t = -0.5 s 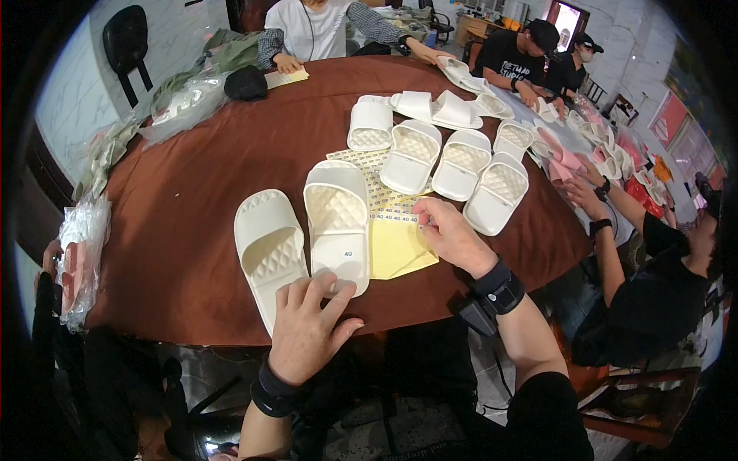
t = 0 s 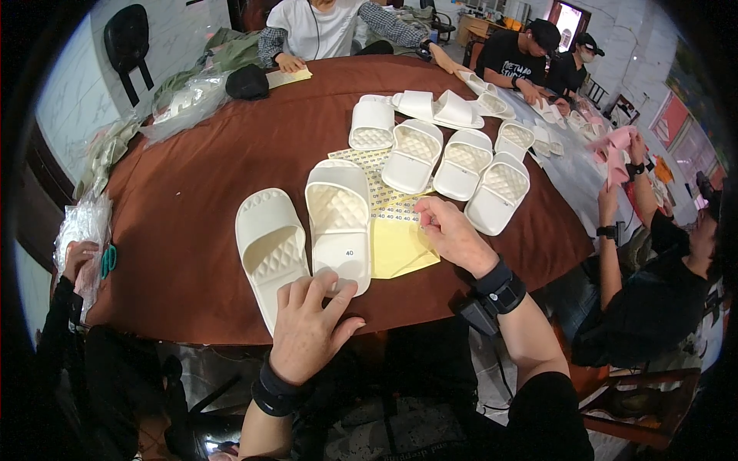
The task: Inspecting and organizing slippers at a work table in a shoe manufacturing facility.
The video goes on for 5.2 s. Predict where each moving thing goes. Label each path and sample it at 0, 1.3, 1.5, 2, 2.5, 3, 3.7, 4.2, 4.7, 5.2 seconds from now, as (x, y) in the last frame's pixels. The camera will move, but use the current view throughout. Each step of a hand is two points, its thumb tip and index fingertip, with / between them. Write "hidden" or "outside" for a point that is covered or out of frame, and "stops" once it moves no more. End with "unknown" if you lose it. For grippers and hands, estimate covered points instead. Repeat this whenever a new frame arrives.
white slipper: (274, 255) (274, 255) (274, 255) (274, 255) (274, 255) (274, 255) (274, 255) (274, 255) (274, 255) (322, 239)
white slipper: (339, 226) (339, 226) (339, 226) (339, 226) (339, 226) (339, 226) (339, 226) (339, 226) (339, 226) (342, 169)
small size 40 sticker: (416, 216) hidden hidden hidden (283, 284) (288, 288) (288, 288) hidden hidden hidden
right hand: (427, 227)/(420, 209) (293, 279)/(280, 270) (291, 280)/(278, 272) (294, 280)/(277, 270) (295, 276)/(281, 263) (291, 269)/(282, 253) (320, 244)/(313, 237) (349, 225)/(344, 226) (340, 216)/(309, 209) (349, 215)/(334, 199)

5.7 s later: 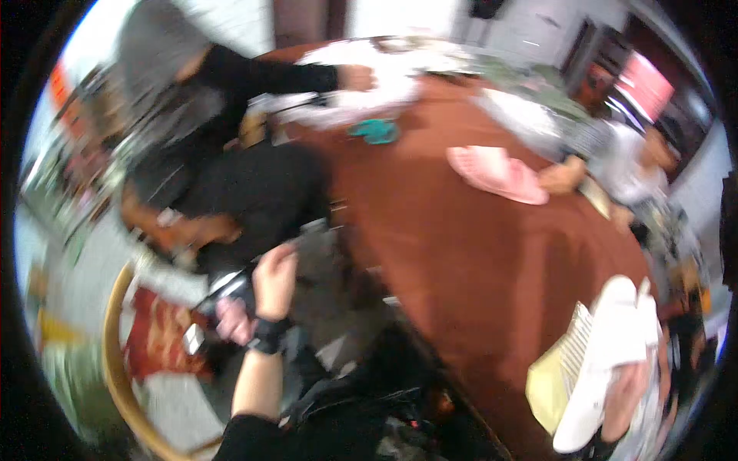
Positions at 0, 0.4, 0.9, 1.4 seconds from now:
white slipper: (600, 360) (649, 408) (630, 434) (640, 401)
white slipper: (643, 323) (668, 407) hidden hidden
left hand: (290, 257)/(290, 249) (313, 237)/(315, 228) (447, 285)/(455, 277) (456, 309)/(467, 302)
right hand: (626, 363)/(630, 350) (661, 408)/(657, 410) (643, 432)/(636, 438) (646, 405)/(644, 407)

